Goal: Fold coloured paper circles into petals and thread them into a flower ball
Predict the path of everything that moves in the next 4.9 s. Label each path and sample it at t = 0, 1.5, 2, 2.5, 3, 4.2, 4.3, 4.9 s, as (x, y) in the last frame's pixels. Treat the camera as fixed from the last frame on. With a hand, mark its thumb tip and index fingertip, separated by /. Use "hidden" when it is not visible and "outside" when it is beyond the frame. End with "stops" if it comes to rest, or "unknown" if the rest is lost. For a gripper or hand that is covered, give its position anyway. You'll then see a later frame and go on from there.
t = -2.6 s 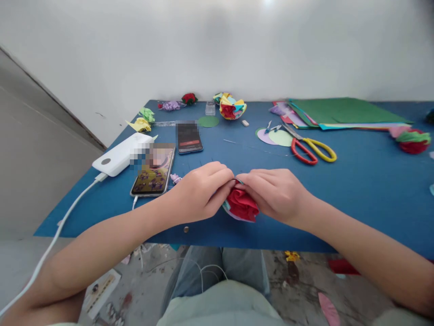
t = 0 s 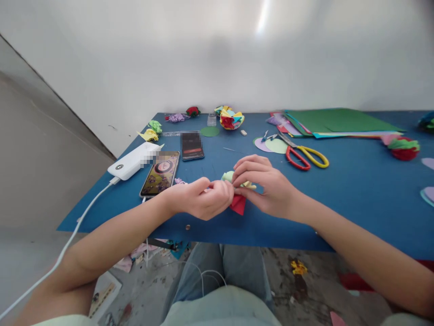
multicoloured ruffled paper flower ball: (236, 189) (230, 169) (222, 160) (225, 159) (225, 169) (228, 164) (228, 164) (224, 160)
left hand: (223, 194)/(226, 195) (215, 162)/(232, 150) (230, 175)/(220, 140) (231, 179)/(215, 135) (232, 181)/(223, 142) (226, 168)/(221, 172) (225, 165)/(220, 169) (216, 158)/(213, 163)
right hand: (238, 186)/(237, 190) (248, 177)/(244, 169) (240, 175)/(234, 168) (244, 155)/(234, 162) (241, 159)/(234, 163) (226, 180)/(230, 156) (226, 180)/(230, 156) (234, 173)/(247, 184)

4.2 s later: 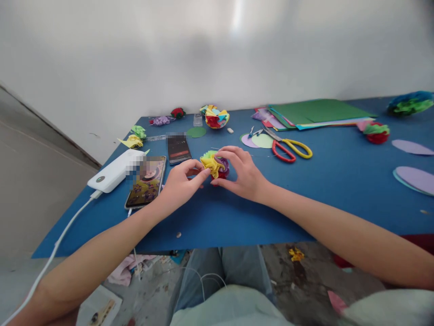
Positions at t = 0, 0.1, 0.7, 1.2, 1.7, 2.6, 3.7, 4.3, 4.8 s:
multicoloured ruffled paper flower ball: (214, 166) (214, 166) (211, 162) (214, 155) (212, 170) (206, 178) (214, 184) (220, 195) (223, 200)
left hand: (212, 170)/(208, 174) (211, 167)/(207, 171) (201, 160)/(199, 166) (217, 179)/(210, 183) (208, 171)/(208, 149) (211, 176)/(212, 162) (212, 186)/(217, 181) (215, 183)/(216, 185) (216, 186)/(218, 191)
right hand: (214, 182)/(216, 157) (214, 182)/(216, 157) (222, 174)/(236, 183) (224, 162)/(225, 173) (225, 164)/(223, 167) (220, 179)/(220, 173) (221, 184)/(219, 183) (223, 184)/(219, 183) (220, 184)/(223, 188)

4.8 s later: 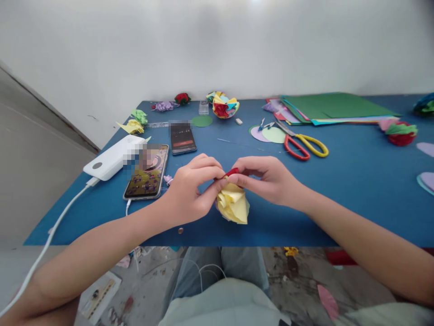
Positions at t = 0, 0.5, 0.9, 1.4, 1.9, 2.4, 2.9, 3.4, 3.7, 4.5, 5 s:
multicoloured ruffled paper flower ball: (232, 197) (232, 190) (231, 185) (234, 186) (236, 193) (234, 196) (225, 190) (226, 174) (227, 178) (228, 176) (229, 172)
left hand: (226, 181)/(227, 187) (223, 176)/(224, 181) (224, 174)/(226, 176) (223, 177)/(224, 179) (223, 182)/(222, 188) (223, 186)/(221, 194) (218, 187)/(220, 183) (224, 184)/(216, 186) (219, 178)/(216, 179) (221, 182)/(224, 177) (223, 183)/(223, 179)
right hand: (230, 180)/(232, 184) (236, 178)/(234, 175) (234, 174)/(231, 172) (233, 178)/(227, 174) (240, 184)/(228, 182) (236, 188)/(228, 185) (231, 188)/(228, 191) (231, 184)/(228, 180) (232, 179)/(228, 176) (231, 178)/(229, 179) (233, 180)/(233, 185)

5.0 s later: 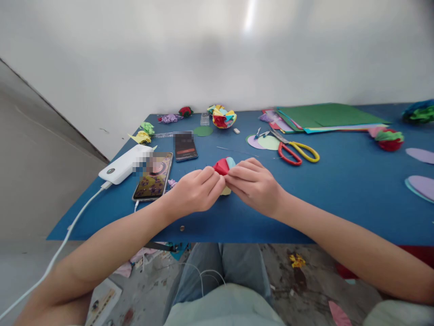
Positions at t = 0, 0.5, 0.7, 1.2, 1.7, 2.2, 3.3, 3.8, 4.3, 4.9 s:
multicoloured ruffled paper flower ball: (225, 175) (224, 174) (226, 172) (211, 163) (215, 160) (220, 155) (221, 161) (210, 165) (216, 166) (216, 163)
left hand: (220, 185)/(220, 181) (194, 149)/(208, 150) (211, 157)/(226, 159) (212, 157)/(201, 150) (202, 155)/(208, 149) (221, 178)/(208, 135) (213, 168)/(214, 150) (207, 160)/(206, 158) (199, 153)/(201, 153) (202, 153)/(192, 168)
right hand: (228, 181)/(229, 187) (238, 174)/(236, 173) (239, 170)/(236, 168) (225, 166)/(221, 160) (229, 163)/(225, 158) (235, 154)/(228, 160) (233, 159)/(225, 164) (226, 167)/(222, 172) (239, 161)/(246, 170) (238, 155)/(229, 144)

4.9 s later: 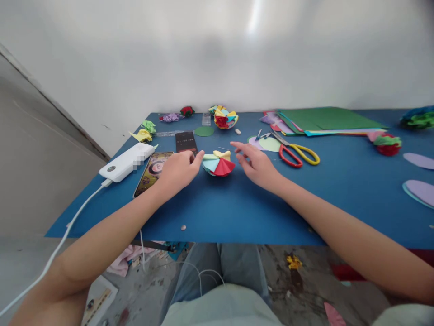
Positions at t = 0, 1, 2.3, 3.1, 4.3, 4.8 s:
multicoloured ruffled paper flower ball: (218, 163) (223, 159) (217, 163) (215, 164) (222, 164) (226, 157)
left hand: (205, 153)/(194, 168) (216, 171)/(219, 166) (216, 183)/(222, 180) (219, 190)/(225, 185) (210, 156)/(211, 159) (203, 150)/(211, 158)
right hand: (240, 156)/(232, 144) (234, 167)/(232, 168) (229, 178)/(226, 177) (231, 178)/(227, 178) (214, 178)/(211, 154) (240, 128)/(213, 140)

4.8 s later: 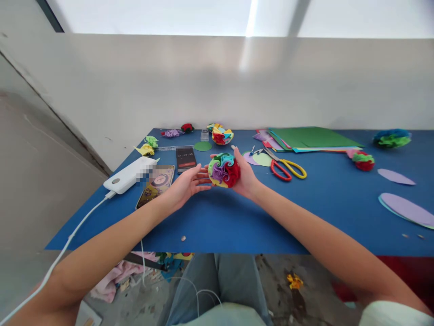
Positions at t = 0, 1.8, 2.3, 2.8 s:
multicoloured ruffled paper flower ball: (224, 170) (211, 157) stops
left hand: (203, 164)/(210, 171) (256, 179)/(261, 174) unknown
right hand: (236, 146)/(212, 156) (284, 144)/(289, 139) (279, 143)/(278, 146) (279, 142)/(281, 139)

